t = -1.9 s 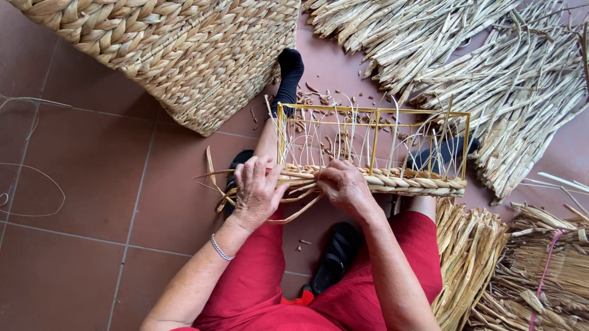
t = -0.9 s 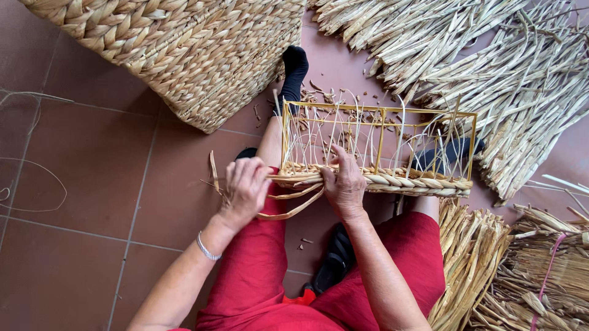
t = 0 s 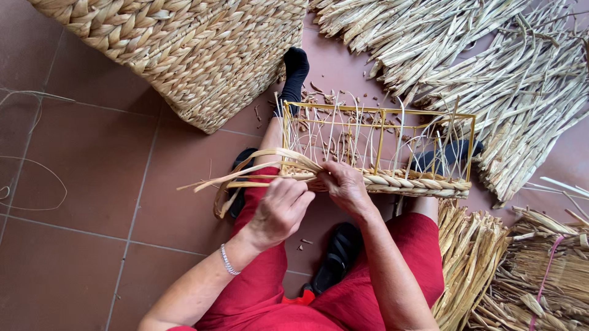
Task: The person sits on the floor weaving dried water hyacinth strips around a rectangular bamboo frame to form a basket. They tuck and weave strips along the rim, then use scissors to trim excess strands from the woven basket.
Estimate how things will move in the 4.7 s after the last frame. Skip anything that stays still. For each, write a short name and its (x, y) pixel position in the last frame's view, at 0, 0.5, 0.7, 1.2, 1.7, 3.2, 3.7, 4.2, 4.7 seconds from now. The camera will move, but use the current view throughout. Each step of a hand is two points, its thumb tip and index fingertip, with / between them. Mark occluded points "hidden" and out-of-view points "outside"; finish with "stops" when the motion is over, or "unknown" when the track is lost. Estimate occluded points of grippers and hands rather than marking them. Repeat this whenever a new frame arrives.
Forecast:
left hand: (300, 196)/(306, 185) (277, 159)/(289, 163) (284, 189)/(299, 187) (269, 174)/(262, 157) (268, 176)/(264, 178) (298, 156)/(295, 153) (294, 187)/(297, 169) (280, 177)/(277, 151) (246, 179)/(244, 174)
right hand: (320, 174)/(322, 169) (318, 171)/(320, 167) (312, 172)/(315, 163) (313, 176)/(312, 175) (314, 166)/(317, 170) (316, 169)/(316, 165) (307, 173)/(307, 170) (300, 176)/(304, 173) (308, 166)/(315, 162)

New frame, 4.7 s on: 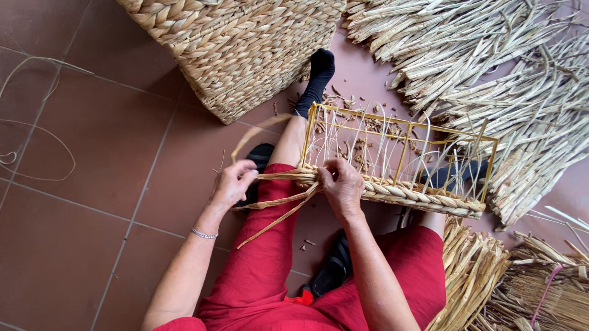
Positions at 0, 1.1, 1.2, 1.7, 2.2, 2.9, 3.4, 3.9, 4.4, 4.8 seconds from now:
partly woven basket with yellow frame: (398, 171) (397, 170) (402, 169) (402, 170) (397, 170) (376, 174) (380, 173) (394, 170) (397, 169) (399, 168)
left hand: (255, 173)/(253, 168) (303, 159)/(303, 149) (307, 165)/(309, 157) (312, 141)/(316, 132) (291, 146)/(292, 148) (230, 138)/(234, 150) (196, 147)/(224, 157) (326, 220)/(324, 221) (306, 196)/(300, 187) (306, 174)/(298, 168)
right hand: (320, 168)/(327, 165) (320, 167)/(326, 154) (322, 164)/(329, 150) (312, 166)/(311, 161) (386, 193)/(388, 185) (383, 218)/(387, 207) (356, 205)/(358, 185) (342, 186)/(321, 192) (337, 177)/(344, 178) (342, 183)/(352, 186)

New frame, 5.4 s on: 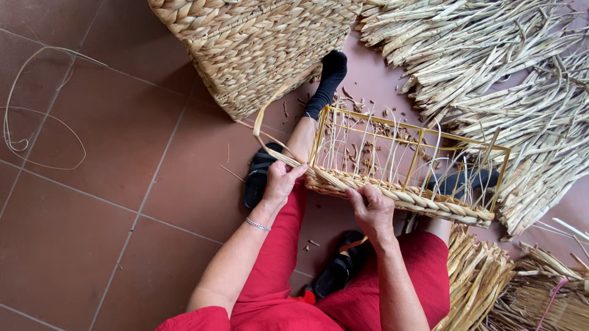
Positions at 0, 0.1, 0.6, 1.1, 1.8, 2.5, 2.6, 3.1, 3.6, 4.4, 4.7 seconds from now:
partly woven basket with yellow frame: (405, 176) (407, 174) (406, 174) (404, 175) (385, 173) (355, 143) (355, 142) (349, 136) (350, 136) (371, 158) (410, 173)
black-handled scissors: hidden hidden hidden hidden hidden hidden hidden (335, 312) (344, 322) outside outside
loose dried hyacinth strip: hidden hidden hidden hidden hidden hidden hidden hidden hidden (376, 324) (397, 324)
left hand: (309, 161)/(307, 159) (312, 157)/(304, 146) (311, 152)/(315, 145) (317, 155)/(328, 153) (293, 156)/(288, 145) (257, 122)/(256, 110) (254, 118)/(256, 108) (249, 109)/(251, 99) (255, 114)/(258, 108) (275, 134)/(268, 118) (334, 235)/(340, 232)
right hand: (347, 191)/(355, 197) (337, 202)/(344, 208) (324, 175)/(325, 165) (324, 154)/(338, 138) (337, 215)/(325, 215) (377, 301)/(376, 296) (358, 282)/(358, 275) (369, 295)/(373, 290) (320, 293)/(325, 289) outside outside

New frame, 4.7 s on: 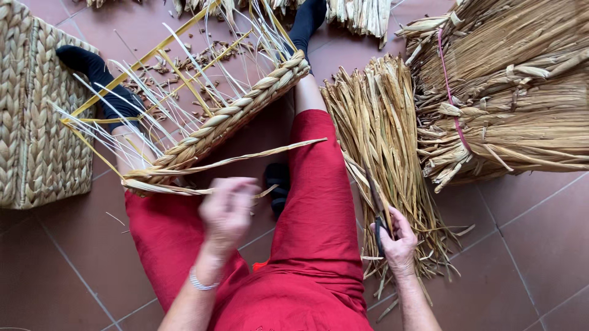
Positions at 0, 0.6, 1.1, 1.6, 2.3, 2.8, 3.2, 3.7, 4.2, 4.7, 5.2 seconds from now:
partly woven basket with yellow frame: (198, 103) (198, 103) (198, 103) (198, 103) (229, 96) (230, 97) (227, 98) (230, 98) (215, 100) (230, 101) (248, 119)
black-handled scissors: (379, 216) (348, 212) (301, 186) (306, 177) (321, 118) (321, 117) (307, 112) (300, 115) (382, 63) (350, 30) (388, 58)
loose dried hyacinth strip: (370, 186) (405, 168) (404, 174) stops
left hand: (247, 190)/(248, 184) (334, 187)/(341, 190) (283, 175)/(291, 171) (275, 171)/(281, 161) (259, 114)/(259, 112) (255, 113)/(257, 105) (257, 107)/(255, 95) (256, 105)/(254, 98) (187, 137)/(182, 125) (164, 171)/(156, 163) (186, 202)/(181, 198)
right hand: (378, 226)/(388, 207) (416, 198)/(422, 197) (321, 202)/(315, 183) (323, 195)/(312, 160) (344, 143)/(335, 107) (344, 144)/(333, 106) (334, 134)/(320, 98) (325, 116)/(327, 98) (371, 86)/(379, 62) (338, 50)/(348, 21) (379, 75)/(382, 62)

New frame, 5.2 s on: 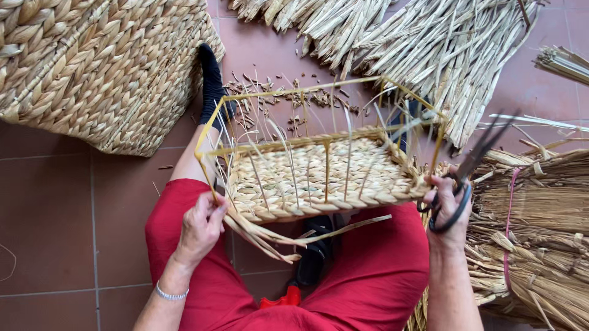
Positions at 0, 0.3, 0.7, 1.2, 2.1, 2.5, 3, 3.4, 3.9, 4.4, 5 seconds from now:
partly woven basket with yellow frame: (322, 165) (319, 152) (326, 148) (316, 135) (320, 137) (320, 137) (317, 145) (318, 146) (318, 145) (323, 143) (325, 143)
black-handled scissors: (463, 173) (465, 203) (464, 209) (434, 195) (456, 265) (329, 275) (319, 255) (316, 250) (312, 246) (330, 260) (321, 236)
left hand: (223, 206)/(221, 201) (217, 217)/(211, 211) (217, 209)/(219, 204) (221, 186)/(220, 181) (263, 211)/(264, 206) (259, 187)/(266, 185) (298, 191)/(298, 187) (300, 190)/(296, 189) (291, 171)/(290, 170) (279, 192)/(281, 188) (284, 187)/(282, 188)
right hand: (446, 181)/(451, 171) (451, 210)/(448, 202) (457, 218)/(443, 205) (426, 201)/(420, 191) (436, 277)/(438, 255) (347, 283)/(317, 279) (336, 258)/(305, 258) (337, 250)/(302, 252) (323, 248)/(300, 255) (331, 273)/(324, 266) (313, 252)/(322, 233)

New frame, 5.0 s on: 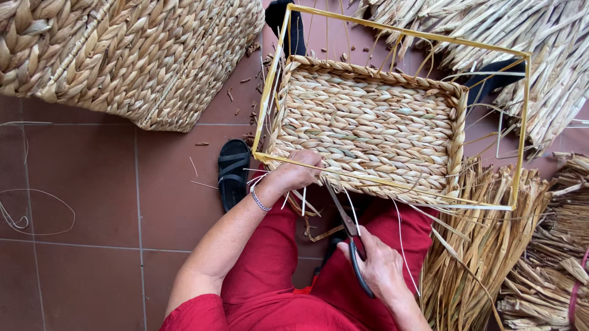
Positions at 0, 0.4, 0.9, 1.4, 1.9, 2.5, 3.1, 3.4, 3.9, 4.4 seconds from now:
black-handled scissors: (352, 230) (357, 220) (351, 208) (349, 206) (351, 208) (343, 205) (338, 204) (342, 204) (452, 287) (540, 179)
left hand: (318, 171)/(315, 173) (323, 171)/(322, 170) (305, 147)/(309, 139) (294, 168)/(299, 160) (296, 170)/(297, 164) (292, 169)/(294, 164) (292, 167)/(294, 161) (294, 163)/(296, 157) (222, 175)/(222, 165) (261, 132)/(258, 117)
right hand: (342, 246)/(354, 227) (347, 239)/(364, 212) (345, 227)/(367, 213) (345, 232)/(359, 209) (343, 224)/(358, 212) (339, 230)/(346, 197) (332, 222)/(345, 198) (336, 226)/(349, 205) (444, 304)/(442, 273) (510, 180)/(534, 164)

